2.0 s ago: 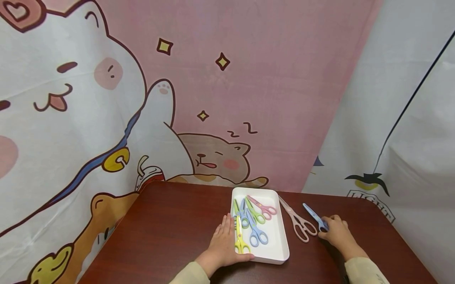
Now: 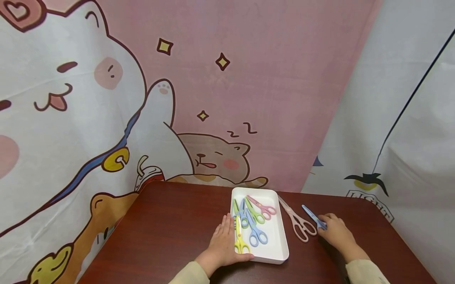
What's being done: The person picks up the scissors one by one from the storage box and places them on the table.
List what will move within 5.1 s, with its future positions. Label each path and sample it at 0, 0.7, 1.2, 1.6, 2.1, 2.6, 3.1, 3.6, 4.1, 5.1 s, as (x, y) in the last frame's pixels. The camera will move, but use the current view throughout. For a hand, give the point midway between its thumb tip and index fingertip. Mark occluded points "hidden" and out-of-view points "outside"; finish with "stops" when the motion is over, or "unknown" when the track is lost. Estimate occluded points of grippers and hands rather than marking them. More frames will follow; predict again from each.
right hand: (324, 224) (305, 215) (290, 216) (279, 220) (269, 224) (262, 226) (258, 231) (257, 235) (259, 237) (262, 233)

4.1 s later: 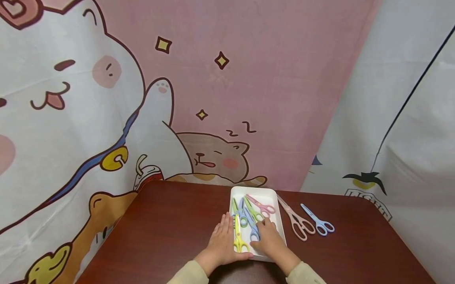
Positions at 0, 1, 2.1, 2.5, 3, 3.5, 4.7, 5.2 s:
light blue scissors: (253, 226) (254, 223) (260, 220) (262, 218) (266, 214) (272, 212) (289, 212) (296, 212)
right hand: (258, 236) (261, 232) (267, 226) (270, 223) (274, 221) (280, 220) (297, 221) (304, 222)

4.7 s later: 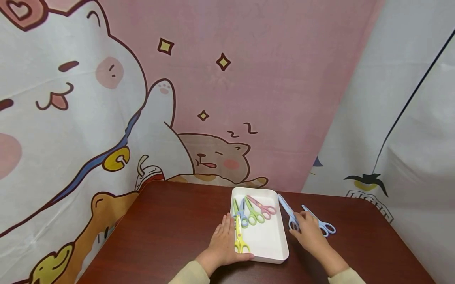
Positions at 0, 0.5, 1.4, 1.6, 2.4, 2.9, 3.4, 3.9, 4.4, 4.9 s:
light blue scissors: (290, 213) (298, 213) (310, 215) (313, 215) (321, 217) (326, 218) (330, 218) (336, 220) stops
right hand: (298, 222) (305, 223) (317, 223) (319, 224) (329, 225) (335, 225) (340, 226) (347, 227) (348, 230) (348, 231)

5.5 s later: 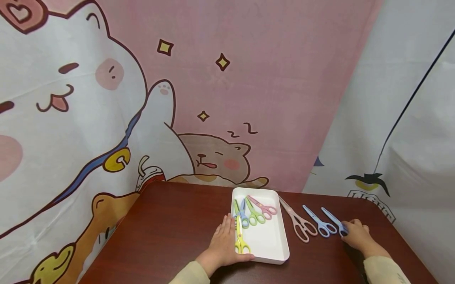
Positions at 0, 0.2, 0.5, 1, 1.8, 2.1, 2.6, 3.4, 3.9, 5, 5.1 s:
right hand: (349, 232) (349, 233) (349, 233) (349, 232) (342, 221) (329, 218) (313, 213) (286, 212) (271, 212) (255, 216) (256, 216)

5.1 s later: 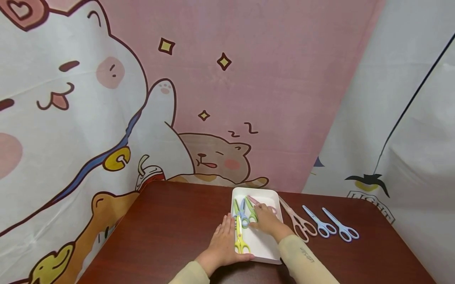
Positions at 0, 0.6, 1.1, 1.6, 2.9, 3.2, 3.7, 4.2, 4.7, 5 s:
light green scissors: (252, 211) (252, 211) (251, 211) (251, 209) (261, 202) (265, 202) (271, 203) (283, 205) (293, 208) (297, 209)
right hand: (255, 216) (257, 217) (260, 222) (261, 218) (268, 212) (271, 211) (277, 213) (290, 214) (299, 218) (304, 218)

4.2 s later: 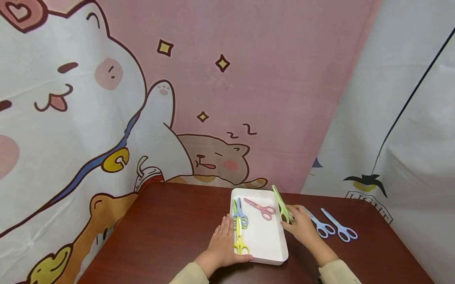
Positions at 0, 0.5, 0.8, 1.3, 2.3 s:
light green scissors: (282, 205) (291, 208) (296, 209) (304, 211) (322, 214)
right hand: (289, 215) (298, 218) (302, 219) (311, 221) (331, 225)

